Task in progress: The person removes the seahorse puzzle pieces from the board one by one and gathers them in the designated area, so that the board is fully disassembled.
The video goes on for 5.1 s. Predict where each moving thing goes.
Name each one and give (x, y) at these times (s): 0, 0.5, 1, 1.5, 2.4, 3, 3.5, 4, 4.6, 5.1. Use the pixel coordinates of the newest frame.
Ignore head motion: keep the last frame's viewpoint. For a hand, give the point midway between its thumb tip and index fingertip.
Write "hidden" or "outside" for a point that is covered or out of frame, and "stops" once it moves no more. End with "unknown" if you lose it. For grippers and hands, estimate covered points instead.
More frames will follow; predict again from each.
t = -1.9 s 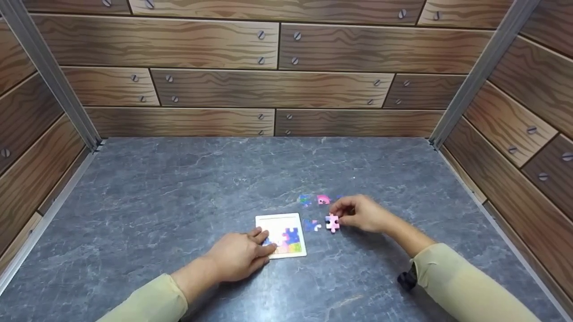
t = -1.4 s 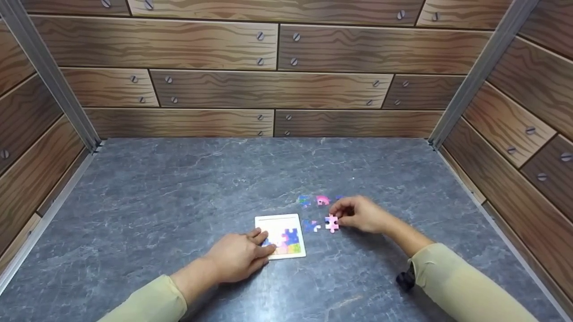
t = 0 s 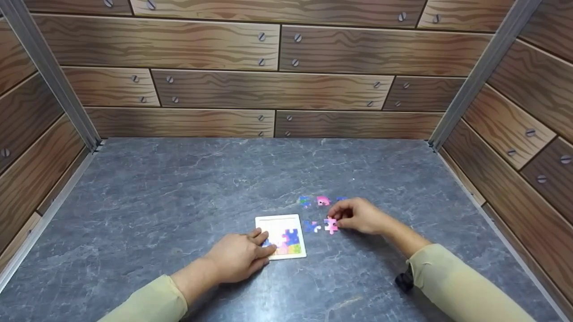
right hand: (340, 224) (339, 224) (341, 216) (322, 217) (297, 239) stops

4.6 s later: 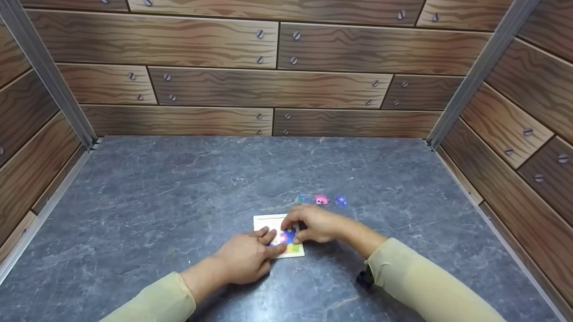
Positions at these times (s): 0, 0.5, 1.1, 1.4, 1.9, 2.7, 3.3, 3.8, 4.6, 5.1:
blue puzzle piece with pink edge: (288, 237) (288, 237) (289, 237) (289, 236) (288, 236) (289, 235) (291, 230) (300, 220) (320, 215) (336, 215)
right hand: (298, 238) (298, 239) (297, 238) (297, 238) (297, 238) (297, 238) (298, 233) (306, 223) (327, 218) (342, 217)

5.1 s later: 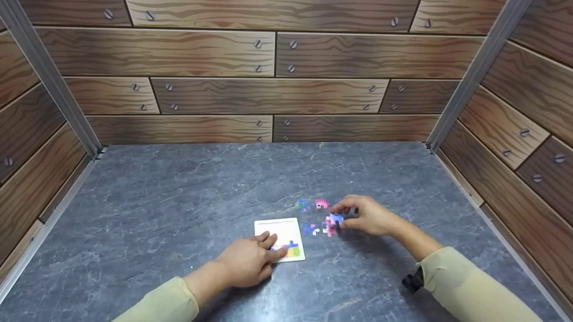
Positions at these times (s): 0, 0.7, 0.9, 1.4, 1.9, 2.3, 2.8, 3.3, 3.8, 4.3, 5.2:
blue puzzle piece with pink edge: (336, 218) (348, 220) (348, 223) (347, 227) stops
right hand: (342, 221) (353, 223) (354, 225) (354, 230) (354, 230) (354, 231) (354, 231) (355, 231) (354, 225) (331, 222) (283, 241)

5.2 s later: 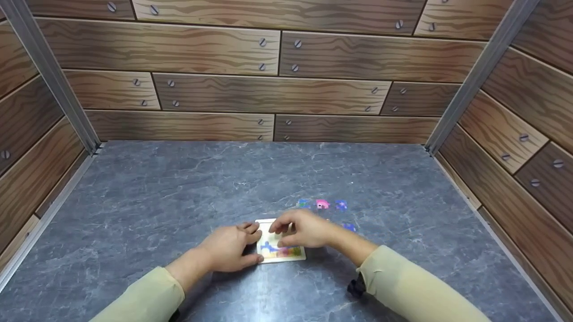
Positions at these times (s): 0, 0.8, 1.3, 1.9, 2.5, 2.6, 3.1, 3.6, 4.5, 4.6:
right hand: (284, 241) (280, 249) stops

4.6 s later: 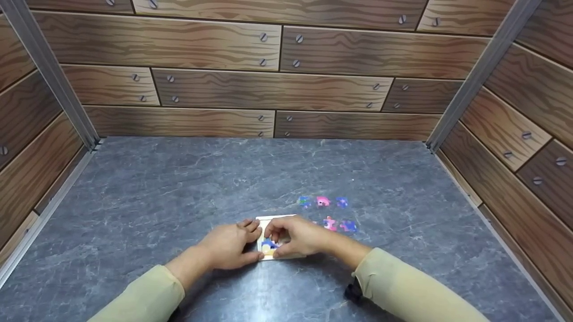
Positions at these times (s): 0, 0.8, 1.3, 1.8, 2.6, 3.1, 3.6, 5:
yellow and blue corner puzzle piece: (269, 247) (269, 239) (288, 227) (305, 227) (317, 239) (317, 244) (316, 248) (316, 253)
right hand: (281, 250) (280, 240) (297, 228) (315, 231) (327, 242) (327, 249) (327, 251) (314, 242)

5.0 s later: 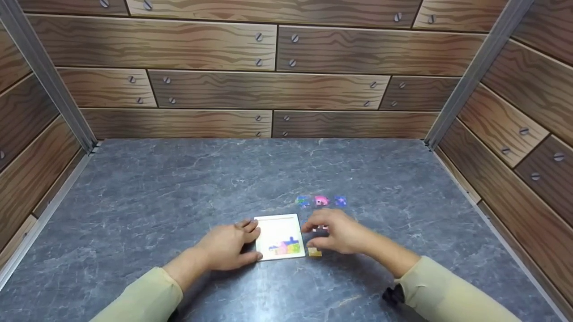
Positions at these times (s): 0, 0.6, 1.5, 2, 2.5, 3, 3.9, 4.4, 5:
right hand: (313, 241) (289, 246) stops

